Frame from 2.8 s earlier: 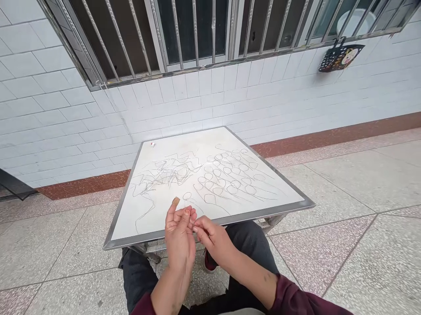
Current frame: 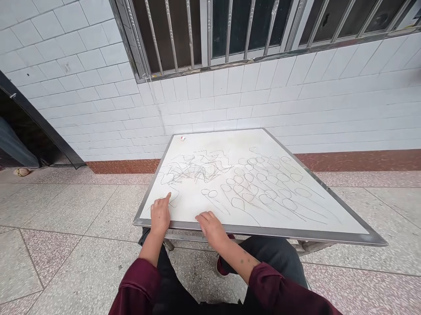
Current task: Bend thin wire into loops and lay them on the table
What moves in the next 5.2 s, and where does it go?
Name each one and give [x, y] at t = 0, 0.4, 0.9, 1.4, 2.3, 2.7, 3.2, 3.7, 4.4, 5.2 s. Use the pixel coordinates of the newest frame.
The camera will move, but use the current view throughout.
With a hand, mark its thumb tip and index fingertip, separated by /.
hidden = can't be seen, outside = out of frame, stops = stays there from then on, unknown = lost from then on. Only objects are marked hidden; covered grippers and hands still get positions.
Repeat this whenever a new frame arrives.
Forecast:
thin wire piece: [172, 199] [170, 199] hidden hidden [203, 232] [206, 246] [212, 246] [211, 259] [214, 255] [215, 254]
left hand: [166, 207]/[170, 195] [173, 207]/[181, 196] [173, 206]/[184, 197] [173, 202]/[187, 192] [200, 232]/[193, 208] [198, 246]/[204, 229] [199, 255]/[201, 233] [201, 244]/[200, 228] [202, 250]/[200, 227] [201, 250]/[191, 223]
right hand: [201, 222]/[195, 221] [201, 222]/[195, 221] [201, 222]/[195, 220] [202, 222]/[196, 220] [203, 232]/[197, 228] [202, 239]/[199, 242] [217, 242]/[217, 245] [215, 265]/[210, 261] [216, 250]/[214, 255] [221, 252]/[218, 259]

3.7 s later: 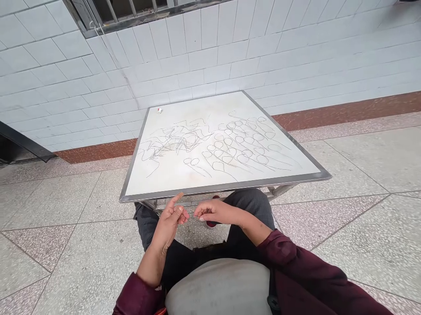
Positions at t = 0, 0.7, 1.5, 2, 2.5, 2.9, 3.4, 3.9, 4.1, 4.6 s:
left hand: [184, 205]/[183, 193] [185, 210]/[183, 193] [183, 210]/[173, 190] [185, 211]/[169, 188] [183, 209]/[170, 190] [189, 215]/[188, 197] [184, 209]/[182, 191] [185, 212]/[183, 195] [185, 213]/[183, 195] [184, 209]/[175, 196]
right hand: [198, 219]/[194, 218] [198, 207]/[197, 212] [202, 208]/[200, 214] [195, 210]/[194, 217] [189, 225]/[189, 231] [193, 220]/[192, 229] [194, 218]/[191, 217] [197, 214]/[193, 214] [197, 211]/[194, 213] [191, 219]/[189, 218]

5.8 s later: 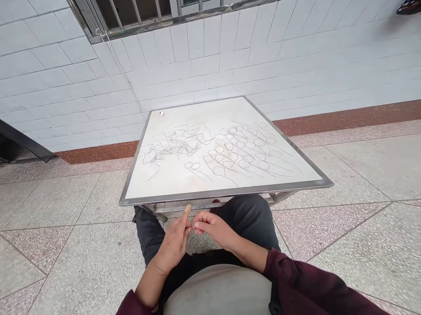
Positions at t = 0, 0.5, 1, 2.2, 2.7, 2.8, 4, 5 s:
left hand: [189, 230]/[189, 207] [187, 228]/[182, 204] [182, 229]/[183, 204] [181, 247]/[201, 224] [180, 245]/[199, 223] [181, 245]/[199, 223] [176, 239]/[188, 219] [190, 227]/[203, 213]
right hand: [194, 225]/[195, 226] [198, 217]/[201, 219] [203, 216]/[200, 215] [198, 244]/[196, 253] [202, 243]/[192, 248] [202, 243]/[191, 248] [209, 226]/[204, 225] [195, 228]/[195, 231]

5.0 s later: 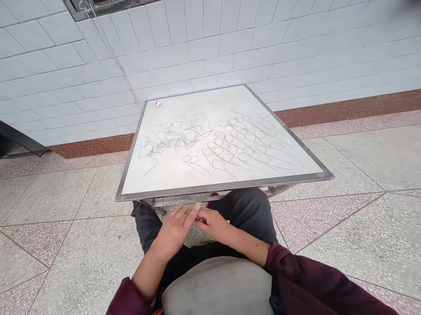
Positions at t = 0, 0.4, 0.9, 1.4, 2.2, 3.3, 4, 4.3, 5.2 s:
thin wire piece: [190, 213] [188, 211] [190, 211] [192, 208] [191, 210] [191, 212] [190, 213] [191, 207] [195, 175]
left hand: [189, 222]/[201, 208] [186, 213]/[170, 196] [187, 214]/[175, 197] [188, 215]/[179, 199] [188, 216]/[179, 201] [188, 217]/[181, 203] [191, 219]/[183, 202] [191, 217]/[183, 202] [193, 176]/[187, 172]
right hand: [194, 223]/[194, 225] [193, 218]/[193, 218] [196, 212]/[194, 210] [197, 207]/[198, 209] [199, 206]/[193, 205] [197, 207]/[192, 210] [199, 202]/[196, 208] [199, 201]/[195, 205] [201, 179]/[198, 181]

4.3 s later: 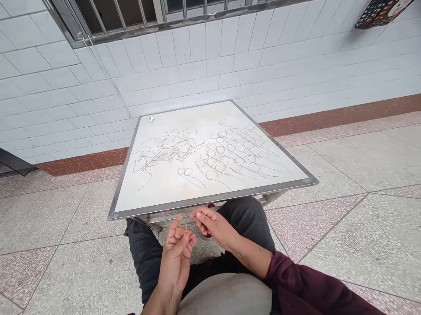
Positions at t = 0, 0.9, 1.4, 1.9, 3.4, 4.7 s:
thin wire piece: [187, 221] [191, 188] [176, 185] [178, 183] [174, 206] [177, 205]
left hand: [188, 233]/[179, 217] [189, 189]/[183, 185] [173, 206]/[171, 202] [174, 211]/[173, 207] [173, 212]/[163, 200] [175, 202]/[166, 196]
right hand: [195, 215]/[192, 220] [197, 192]/[193, 193] [183, 189]/[182, 192] [185, 186]/[183, 188] [179, 206]/[179, 204] [184, 206]/[183, 199]

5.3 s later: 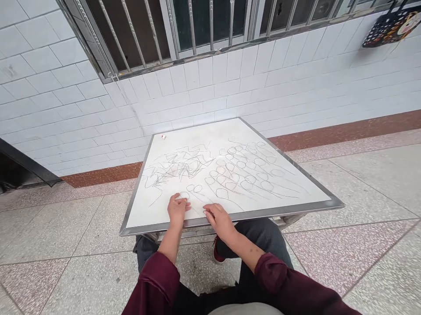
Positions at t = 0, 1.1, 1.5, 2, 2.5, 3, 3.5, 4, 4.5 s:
thin wire piece: [159, 195] [159, 195] [159, 195] [159, 195] [159, 195] [163, 198] [165, 199] [162, 199] [168, 205]
left hand: [187, 197]/[180, 194] [186, 208]/[188, 198] [184, 200]/[184, 191] [149, 206]/[144, 194] [155, 208]/[153, 195] [158, 204]/[159, 193] [160, 204]/[161, 191] [157, 204]/[160, 192] [163, 218]/[159, 204]
right hand: [206, 212]/[202, 210] [208, 210]/[204, 210] [213, 204]/[209, 205] stops

